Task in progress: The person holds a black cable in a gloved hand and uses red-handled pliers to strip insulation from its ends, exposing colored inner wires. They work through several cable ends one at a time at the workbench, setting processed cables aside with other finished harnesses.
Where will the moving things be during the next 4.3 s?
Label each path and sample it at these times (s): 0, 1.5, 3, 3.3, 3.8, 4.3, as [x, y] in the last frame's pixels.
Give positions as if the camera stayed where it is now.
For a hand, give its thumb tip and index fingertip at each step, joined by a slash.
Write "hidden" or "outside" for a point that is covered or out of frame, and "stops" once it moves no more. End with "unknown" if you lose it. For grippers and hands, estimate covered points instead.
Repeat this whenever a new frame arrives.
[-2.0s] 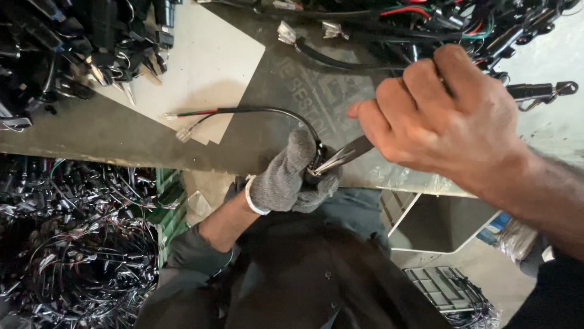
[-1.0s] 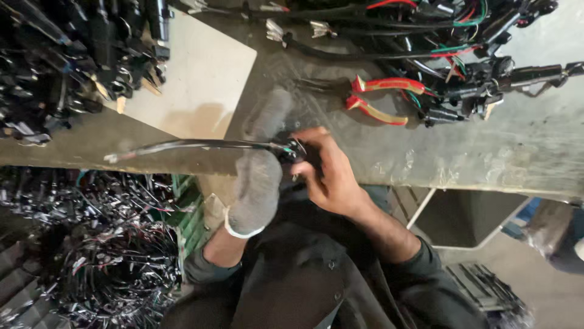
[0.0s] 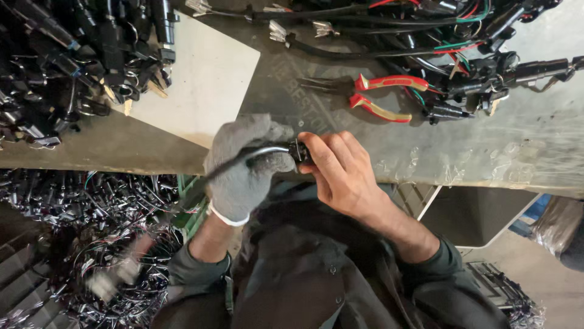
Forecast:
red and yellow handled pliers: [361, 92] [361, 92] [361, 92] [355, 97] [354, 160] [353, 155]
black ignition switch with cable: [260, 151] [250, 152] [299, 100] [299, 100] [341, 144] [358, 155]
left hand: [293, 160]/[273, 130] [292, 165]/[276, 143] [309, 147]/[315, 121] [296, 141]/[306, 124] [330, 193]/[321, 140] [333, 207]/[327, 132]
right hand: [306, 163]/[305, 133] [303, 170]/[296, 140] [316, 151]/[329, 125] [339, 115]/[367, 79] [338, 167]/[329, 134] [337, 151]/[352, 137]

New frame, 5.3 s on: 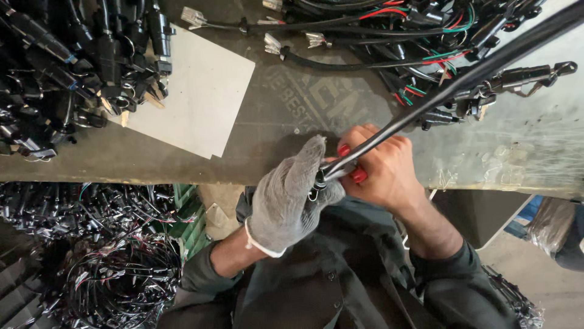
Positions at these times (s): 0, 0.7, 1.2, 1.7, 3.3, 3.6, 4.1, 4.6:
red and yellow handled pliers: [352, 166] [344, 169] [348, 159] [352, 163] [346, 130] stops
black ignition switch with cable: [360, 151] [348, 146] [364, 165] [366, 150] hidden hidden hidden hidden
black ignition switch with cable: hidden hidden hidden hidden [498, 55] [404, 76] [407, 97] hidden
left hand: [341, 194]/[319, 140] [321, 187]/[310, 134] [336, 210]/[336, 149] [339, 195]/[331, 138] [331, 143]/[327, 104] [365, 159]/[352, 120] [333, 158]/[336, 138] [313, 142]/[309, 117]
right hand: [329, 161]/[348, 152] [330, 162]/[340, 148] [315, 163]/[325, 141] [333, 163]/[339, 144] outside [420, 81]/[393, 79] [414, 114]/[391, 108] outside

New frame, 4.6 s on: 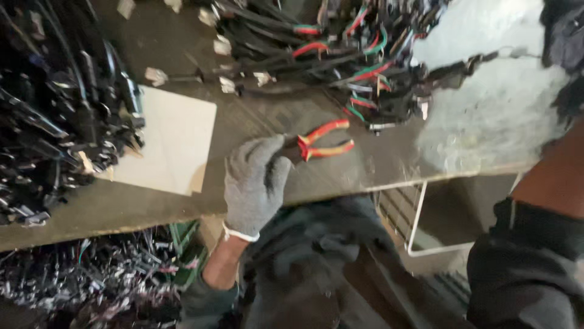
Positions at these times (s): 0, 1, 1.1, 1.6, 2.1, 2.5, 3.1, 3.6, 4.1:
black ignition switch with cable: hidden [289, 4] [323, 7] [348, 138] [309, 186] [278, 205] [368, 239] [280, 181] [260, 192]
left hand: [288, 164]/[279, 141] [294, 161]/[286, 139] [298, 159]/[289, 138] [338, 186]/[329, 157] [299, 197]/[302, 184] [286, 213]/[293, 203] [339, 242]/[344, 227] [263, 187]/[267, 160] [290, 197]/[263, 173]
right hand: [528, 19]/[532, 30] [282, 19]/[298, 12] [313, 2]/[328, 2] [346, 149]/[323, 141] [325, 216]/[309, 211] [298, 214]/[309, 184] [484, 178]/[420, 214] [302, 203]/[296, 181] [310, 183]/[297, 163]

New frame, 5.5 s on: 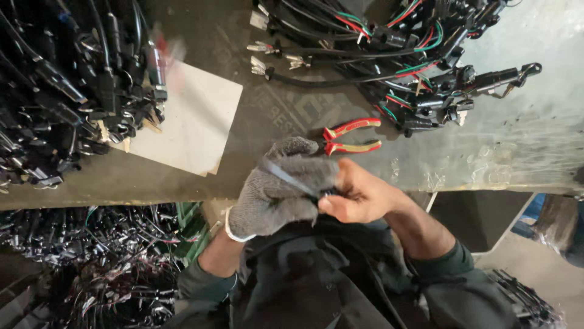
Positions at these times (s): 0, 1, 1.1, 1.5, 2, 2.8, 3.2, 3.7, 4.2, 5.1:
red and yellow handled pliers: [333, 141] [397, 126] [406, 122] [335, 165] [331, 165] [324, 179] [331, 171] [325, 168] [334, 135] [334, 135]
black ignition switch with cable: [297, 183] [314, 137] [322, 137] [338, 155] [322, 145] [326, 144] [348, 178] [331, 140] [114, 65] hidden
black ignition switch with cable: hidden hidden hidden hidden hidden hidden hidden hidden [364, 24] [262, 221]
left hand: [318, 212]/[327, 180] [296, 174]/[309, 154] [307, 186]/[320, 153] [322, 207]/[312, 143] [316, 193]/[293, 138] [292, 176]/[283, 140] [313, 219]/[320, 162] [304, 178]/[283, 129] [202, 130]/[128, 94] [247, 183]/[268, 165]
right hand: [323, 205]/[323, 199] [374, 136]/[372, 118] [350, 151]/[345, 145] [315, 169]/[324, 143] [323, 165]/[319, 144] [310, 187]/[326, 166] [293, 166]/[318, 155] [320, 165]/[326, 148] [354, 31]/[374, 6] [287, 239]/[275, 221]

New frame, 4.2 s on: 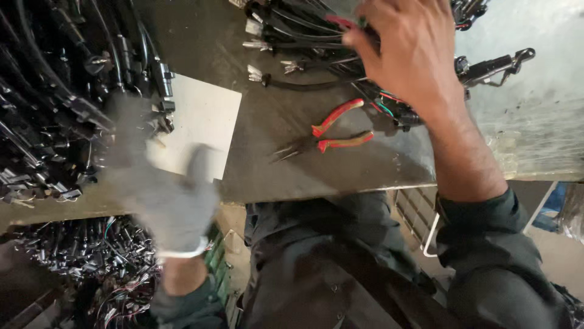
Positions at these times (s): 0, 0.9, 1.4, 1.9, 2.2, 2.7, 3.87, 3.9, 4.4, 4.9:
red and yellow handled pliers: [324, 137] [324, 137] [324, 137] [324, 137] [324, 137] [324, 137] [324, 137] [324, 137] [324, 137] [381, 131]
black ignition switch with cable: [356, 26] [268, 223] [327, 200] [389, 207] [283, 145] [276, 172] [284, 183] [292, 199] [296, 124] [323, 140]
left hand: [207, 138]/[136, 109] [253, 187]/[273, 169] [327, 204]/[328, 186] [354, 218]/[360, 207] [295, 168]/[303, 151] [314, 176]/[287, 143] [321, 209]/[326, 178] [321, 216]/[325, 186] [303, 163]/[309, 135] [295, 179]/[311, 162]
right hand: [347, 34]/[364, 8] [292, 238]/[280, 221] [364, 228]/[331, 171] outside/[497, 184] [304, 177]/[290, 128] [334, 169]/[325, 145] [323, 199]/[319, 197] [326, 206]/[319, 203] [313, 176]/[329, 128] [342, 154]/[347, 137]

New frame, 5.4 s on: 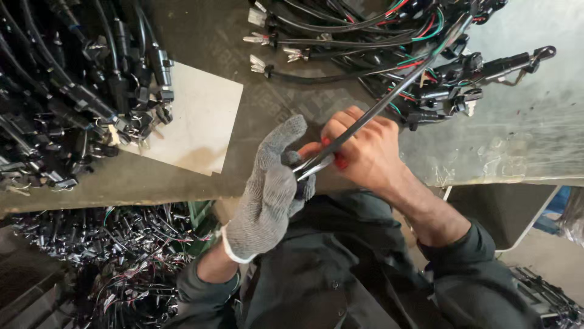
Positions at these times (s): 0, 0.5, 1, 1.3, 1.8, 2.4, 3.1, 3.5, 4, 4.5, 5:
red and yellow handled pliers: [334, 154] [336, 161] [335, 168] [338, 171] [327, 134] [333, 129] stops
black ignition switch with cable: [333, 148] [330, 145] [333, 140] [338, 165] [198, 146] hidden hidden hidden hidden hidden hidden
black ignition switch with cable: hidden hidden hidden hidden hidden [483, 77] [290, 193] [286, 165] [401, 225] [284, 139] [284, 165]
left hand: [290, 178]/[295, 137] [321, 191]/[293, 140] [292, 171]/[291, 145] [319, 215]/[320, 153] [252, 137]/[210, 93] [335, 162]/[314, 118] [272, 174]/[290, 139] [268, 176]/[284, 156] [378, 238]/[386, 227] [276, 157]/[301, 128] [294, 177]/[285, 157]
right hand: [307, 150]/[334, 141] [319, 162]/[331, 148] [318, 179]/[333, 158] [306, 166]/[325, 149] [313, 155]/[326, 113] [530, 26]/[517, 24] [310, 208]/[306, 191] [303, 180]/[302, 161] outside/[474, 204] [337, 132]/[319, 110] [320, 188]/[312, 156]

